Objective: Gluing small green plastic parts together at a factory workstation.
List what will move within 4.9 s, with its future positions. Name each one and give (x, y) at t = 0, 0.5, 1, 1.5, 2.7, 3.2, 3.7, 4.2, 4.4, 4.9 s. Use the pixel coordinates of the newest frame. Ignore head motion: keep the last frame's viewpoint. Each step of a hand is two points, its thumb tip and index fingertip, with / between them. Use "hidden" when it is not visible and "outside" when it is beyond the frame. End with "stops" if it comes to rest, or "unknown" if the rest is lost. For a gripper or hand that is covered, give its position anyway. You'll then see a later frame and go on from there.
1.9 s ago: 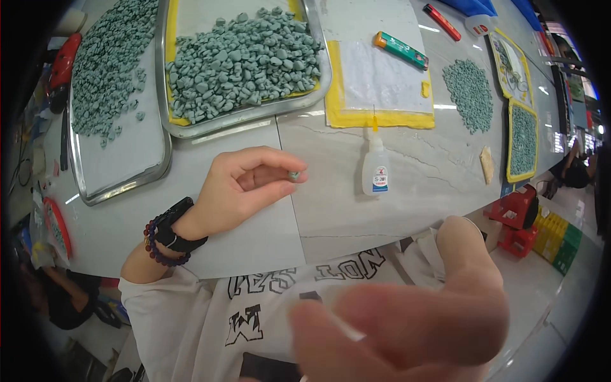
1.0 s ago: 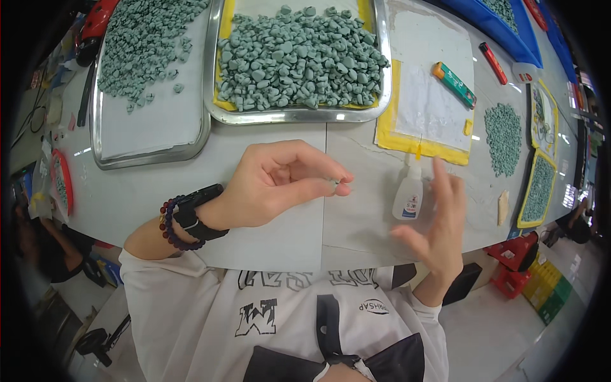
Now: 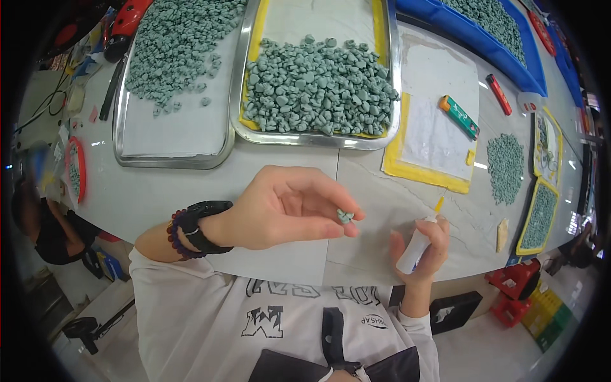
glue bottle with yellow nozzle: (416, 247) (417, 252) (415, 259) (408, 255) (383, 278) (395, 279) (398, 269) stops
green plastic part: (345, 217) (338, 238) hidden hidden (196, 120) stops
left hand: (329, 235)/(349, 213) (318, 250)/(337, 233) (339, 47)/(350, 29) (349, 41)/(352, 39) (343, 223)/(358, 209) (340, 223)/(355, 203) (339, 229)/(356, 208) unknown
right hand: (392, 233)/(419, 226) (400, 229)/(417, 225) (397, 238)/(415, 236) (393, 237)/(410, 233) (341, 276)/(368, 246) (363, 305)/(373, 242) (389, 286)/(372, 237) (388, 283)/(370, 236) (386, 286)/(370, 238) (390, 282)/(373, 237)

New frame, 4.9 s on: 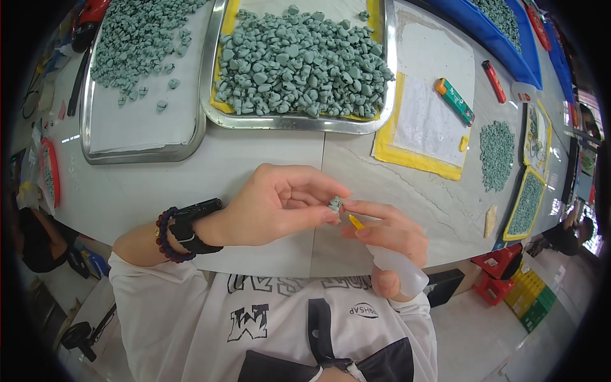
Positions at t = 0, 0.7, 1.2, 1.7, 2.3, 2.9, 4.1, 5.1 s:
glue bottle with yellow nozzle: (397, 267) (412, 191) stops
green plastic part: (335, 203) (306, 196) (303, 189) (333, 204) (335, 197) (330, 190) (331, 205) (325, 209)
left hand: (324, 215)/(343, 194) (309, 206)/(326, 185) (308, 200)/(324, 178) (324, 216)/(344, 193) (328, 211)/(347, 187) (318, 196)/(340, 179) (314, 208)/(336, 195) (310, 207)/(331, 199)
right hand: (386, 282)/(364, 231) (483, 213)/(490, 208) (481, 205)/(484, 205) (352, 217)/(349, 207) (357, 209)/(349, 198) (345, 213)/(337, 194) (346, 211)/(349, 206) (339, 215)/(340, 206)

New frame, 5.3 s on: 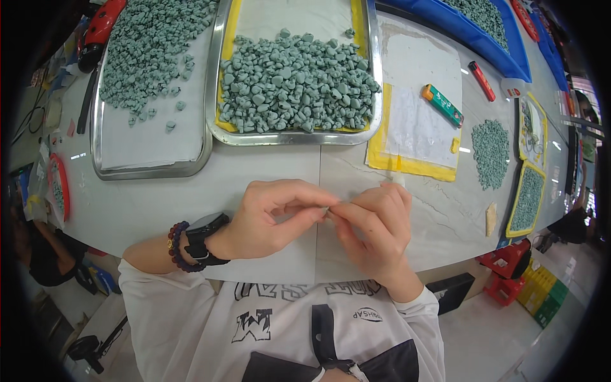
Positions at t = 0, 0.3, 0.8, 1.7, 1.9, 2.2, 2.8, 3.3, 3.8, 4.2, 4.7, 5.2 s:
glue bottle with yellow nozzle: (397, 180) (397, 180) (397, 180) (412, 239) (420, 264) (386, 259) (381, 255) (380, 254) (383, 256) (384, 256) (405, 260) (406, 205)
green plastic part: (327, 210) (324, 205) (280, 176) (194, 119) stops
green plastic part: (349, 33) (349, 33) (349, 33) (319, 197) (323, 201) (326, 204) (327, 210) (327, 211) (327, 211) (327, 211) (330, 209) (315, 209)
left hand: (312, 213)/(330, 201) (310, 212)/(328, 195) (198, 116)/(218, 88) (309, 206)/(326, 193) (313, 210)/(333, 192) (314, 214)/(332, 194) (313, 220)/(331, 202) (313, 220)/(331, 202) (314, 219)/(332, 201) (313, 218)/(332, 202) (312, 215)/(330, 200) (306, 212)/(322, 196)
right hand: (341, 216)/(341, 207) (342, 216)/(342, 207) (428, 232)/(438, 218) (358, 259)/(398, 206) (387, 311)/(407, 238) (377, 296)/(365, 227) (371, 278)/(350, 230) (369, 279)/(350, 230) (373, 278)/(351, 232) (375, 279)/(354, 231) (389, 264)/(382, 228) (491, 200)/(497, 197)

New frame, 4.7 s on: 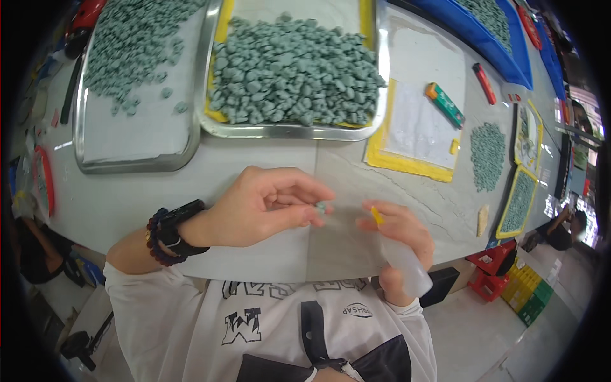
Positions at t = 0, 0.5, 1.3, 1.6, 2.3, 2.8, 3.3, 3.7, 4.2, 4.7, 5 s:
glue bottle with yellow nozzle: (404, 264) (403, 205) stops
green plastic part: (321, 206) (309, 206) (317, 210) (319, 222) (319, 220) (318, 224) (317, 216) (315, 212) (310, 210) (316, 205) (309, 205)
left hand: (302, 214)/(321, 197) (296, 210)/(313, 193) (303, 218)/(317, 196) (306, 234)/(320, 209) (307, 226)/(317, 213) (305, 227)/(312, 219) (304, 222)/(309, 212) (303, 219)/(311, 210) (298, 216)/(307, 207) (301, 214)/(317, 193) (302, 219)/(316, 199)
right hand: (385, 266)/(377, 228) (481, 197)/(487, 193) (351, 242)/(350, 231) (335, 240)/(332, 229) (335, 230)/(333, 221) (330, 233)/(332, 221) (330, 224)/(329, 213) (331, 222)/(333, 211) (328, 219)/(324, 207) (337, 217)/(336, 208) (333, 225)/(335, 218)

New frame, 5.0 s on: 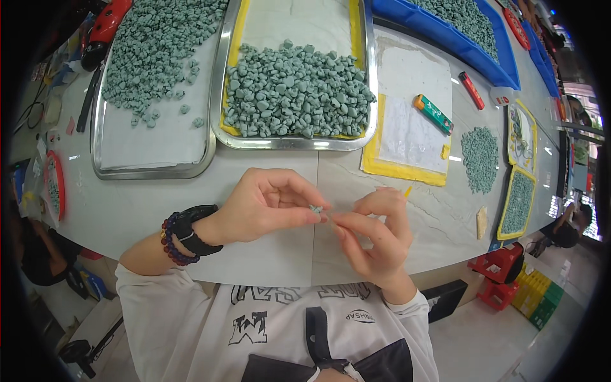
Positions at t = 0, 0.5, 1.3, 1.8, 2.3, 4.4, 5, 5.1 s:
glue bottle with yellow nozzle: (398, 200) (398, 200) (398, 200) (416, 281) (382, 262) (378, 259) (387, 211) (387, 211)
green plastic part: (316, 209) (263, 175) (184, 122) stops
left hand: (309, 221)/(322, 204) (173, 137)/(174, 121) (270, 29)/(288, 20) (313, 218)/(326, 203) (314, 223)/(331, 204) (313, 220)/(328, 205) (303, 216)/(318, 205) (302, 220)/(318, 205)
right hand: (337, 228)/(339, 218) (410, 234)/(420, 224) (398, 234)/(418, 203) (367, 313)/(387, 247) (382, 297)/(354, 240) (371, 282)/(349, 235) (411, 216)/(411, 204) (468, 207)/(475, 202)

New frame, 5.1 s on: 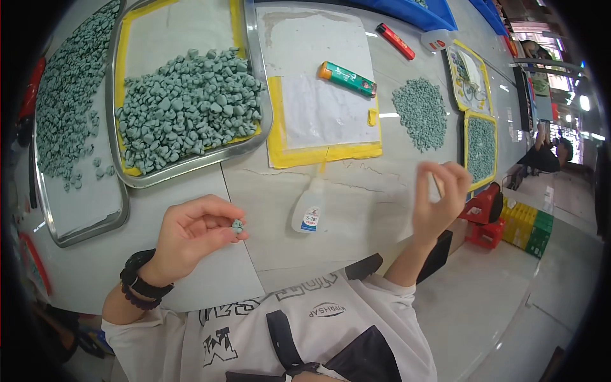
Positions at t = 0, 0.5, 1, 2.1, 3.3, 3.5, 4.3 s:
green plastic part: (237, 226) (242, 222) (243, 226) (249, 224) (246, 231) (247, 231) (237, 212)
left hand: (228, 235)/(239, 216) (231, 231)/(244, 213) (234, 233)/(247, 215) (241, 240)/(253, 210) (241, 241)/(245, 226) (239, 238)/(245, 226) (232, 225)/(244, 202)
right hand: (420, 171)/(426, 165) (432, 161)/(436, 158) (430, 154)/(434, 150) (275, 239)/(268, 233) (267, 233)/(257, 227) (266, 233)/(257, 227) outside

